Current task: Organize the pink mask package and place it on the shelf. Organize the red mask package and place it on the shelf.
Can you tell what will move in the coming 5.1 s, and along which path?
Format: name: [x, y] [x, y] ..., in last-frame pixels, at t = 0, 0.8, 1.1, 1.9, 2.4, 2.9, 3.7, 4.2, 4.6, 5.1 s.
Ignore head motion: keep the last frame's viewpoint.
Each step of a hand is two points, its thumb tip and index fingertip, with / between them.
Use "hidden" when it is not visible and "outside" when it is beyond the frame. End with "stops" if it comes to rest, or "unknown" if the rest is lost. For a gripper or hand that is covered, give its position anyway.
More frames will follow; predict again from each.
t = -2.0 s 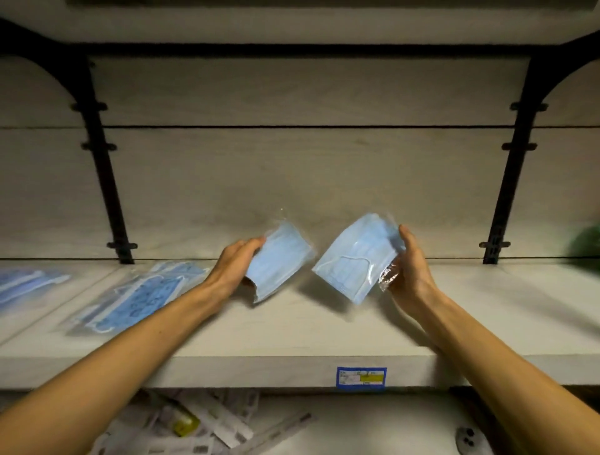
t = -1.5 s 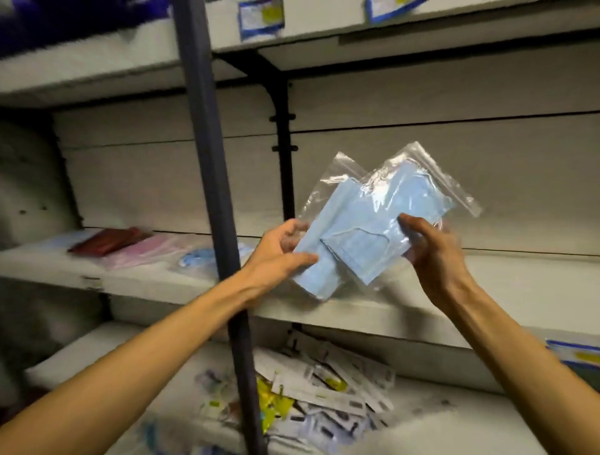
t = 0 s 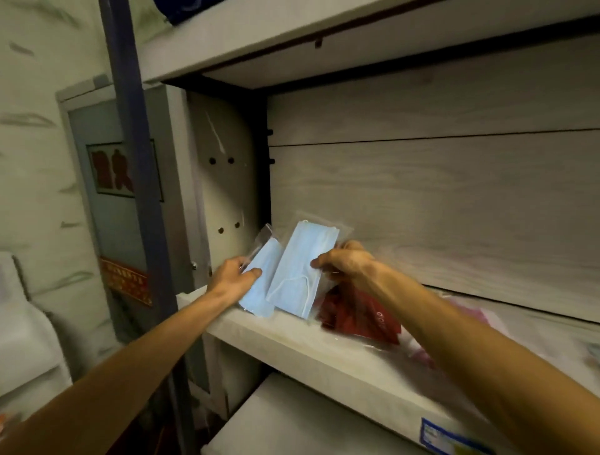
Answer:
plain blue mask package: [262, 277] [253, 290] [244, 285] hidden hidden hidden hidden hidden hidden hidden
plain blue mask package: [304, 267] [252, 279] [252, 279] hidden hidden hidden hidden hidden hidden hidden
left hand: [259, 268]/[255, 267] [280, 258]/[275, 246] [345, 276]/[341, 259] unknown
right hand: [312, 267]/[328, 261] [307, 266]/[334, 240] [376, 284]/[395, 250] unknown

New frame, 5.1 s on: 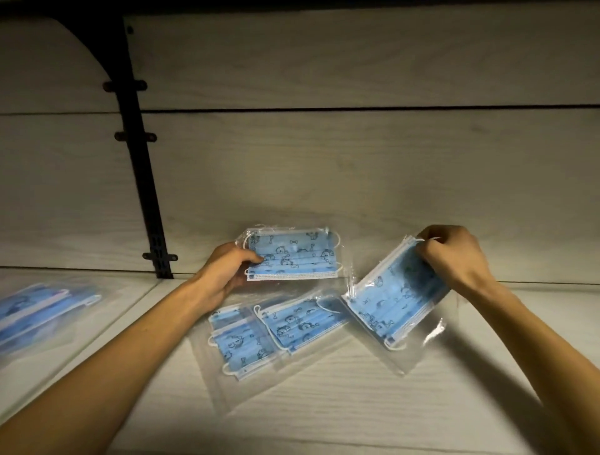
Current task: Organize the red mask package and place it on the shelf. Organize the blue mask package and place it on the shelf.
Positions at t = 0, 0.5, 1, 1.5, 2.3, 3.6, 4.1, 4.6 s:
stack of blue mask packages with dark cartoon print: [309, 296] [319, 318] [318, 321] [320, 287] [306, 289] [351, 232] [381, 235] [431, 261]
left hand: [261, 262]/[263, 255] [280, 270]/[287, 261] [300, 291]/[307, 264] [268, 238]/[275, 241] [270, 287]/[269, 273] [326, 252]/[321, 227] [383, 236]/[374, 226] [457, 248]/[433, 237]
right hand: [421, 248]/[411, 252] [380, 276]/[371, 277] [318, 267]/[335, 224] [351, 266]/[351, 272] [360, 264]/[361, 268] [387, 223]/[388, 216] [427, 260]/[443, 215] [467, 310]/[464, 271]

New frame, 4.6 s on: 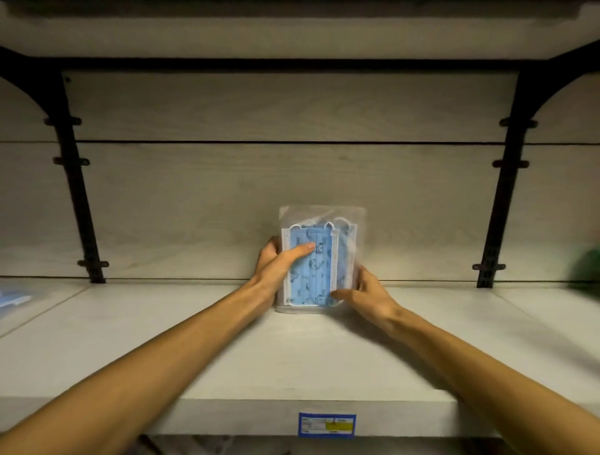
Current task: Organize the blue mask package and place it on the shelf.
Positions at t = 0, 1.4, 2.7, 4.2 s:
stack of blue mask packages with dark cartoon print: [319, 263] [300, 292] [376, 268] [483, 327]
left hand: [313, 248]/[304, 241] [271, 279]/[263, 269] [339, 264]/[319, 263] [501, 351]/[481, 340]
right hand: [330, 298]/[336, 269] [341, 285]/[344, 266] [399, 272]/[409, 276] [510, 336]/[503, 331]

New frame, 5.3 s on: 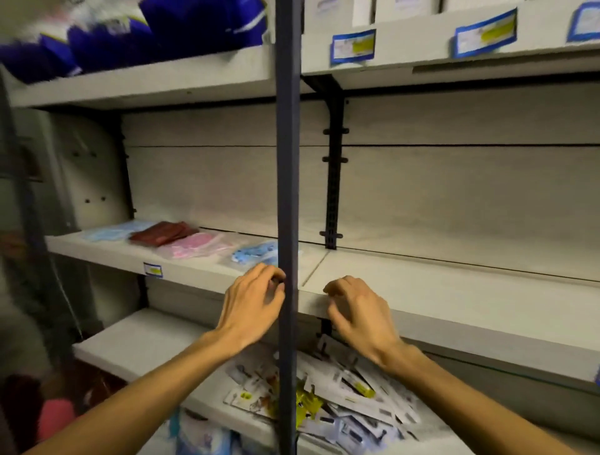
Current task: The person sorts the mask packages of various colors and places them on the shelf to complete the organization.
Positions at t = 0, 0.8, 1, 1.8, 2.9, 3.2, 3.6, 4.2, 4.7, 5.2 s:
stack of blue mask packages with colorful print: [257, 253] [257, 253] [279, 262] [271, 239] [433, 301] [466, 283] [454, 266] [442, 278] [442, 283] [439, 283]
left hand: [283, 287]/[285, 280] [235, 254]/[234, 250] [237, 260]/[233, 253] [215, 250]/[221, 241] [408, 324]/[410, 302] [440, 269]/[444, 274] [436, 242]/[432, 242] [431, 252]/[417, 243] [423, 253]/[415, 247] [425, 260]/[418, 247]
right hand: [328, 303]/[324, 292] [260, 249]/[277, 252] [265, 247]/[276, 256] [238, 244]/[243, 239] [443, 313]/[448, 300] [488, 288]/[492, 279] [487, 262]/[491, 251] [477, 243]/[486, 236] [506, 258]/[500, 247] [521, 251]/[511, 248]

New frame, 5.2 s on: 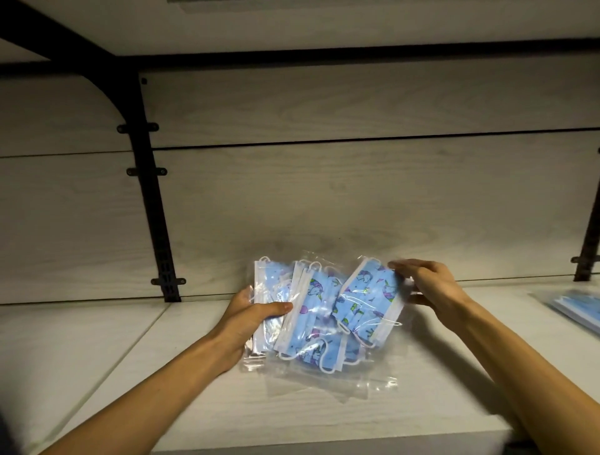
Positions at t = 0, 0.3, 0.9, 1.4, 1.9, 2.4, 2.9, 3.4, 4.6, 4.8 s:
stack of blue mask packages with colorful print: [323, 314] [332, 313] [324, 329] [329, 323] [307, 320] [308, 322] [315, 322] [315, 318] [298, 320] [293, 312]
left hand: [291, 306]/[281, 287] [289, 305]/[282, 286] [286, 285]/[285, 289] [284, 282]/[289, 287] [276, 286]/[289, 295] [277, 310]/[291, 304] [287, 316]/[302, 304] [271, 307]/[278, 291] [263, 293]/[273, 286] [255, 273]/[269, 273]
right hand: [398, 267]/[388, 264] [409, 263]/[400, 270] [331, 300]/[319, 292] [371, 281]/[365, 272] [312, 298]/[311, 258] [324, 352]/[328, 329] [320, 383]/[314, 316] [381, 354]/[372, 337] [321, 286]/[332, 271] [331, 277]/[325, 283]

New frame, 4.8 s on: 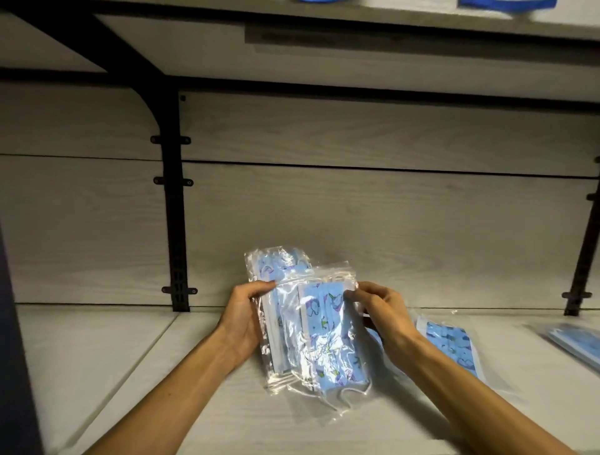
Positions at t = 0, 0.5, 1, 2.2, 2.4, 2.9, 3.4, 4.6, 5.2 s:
stack of blue mask packages with colorful print: [311, 328] [321, 298] [360, 319] [334, 298] [349, 290] [406, 313] [413, 346] [396, 343] [388, 285]
left hand: [277, 287]/[290, 288] [263, 275]/[283, 279] [331, 278]/[333, 286] [315, 269]/[327, 275] [317, 282]/[328, 276] [370, 310]/[388, 294] [351, 310]/[342, 310] [379, 316]/[369, 325] [382, 287]/[370, 261]
right hand: [347, 296]/[343, 301] [397, 268]/[401, 268] [460, 289]/[452, 292] [373, 295]/[371, 295] [393, 288]/[389, 291] [449, 301]/[439, 305] [445, 329]/[462, 343] [413, 323]/[427, 328] [410, 299]/[415, 284]

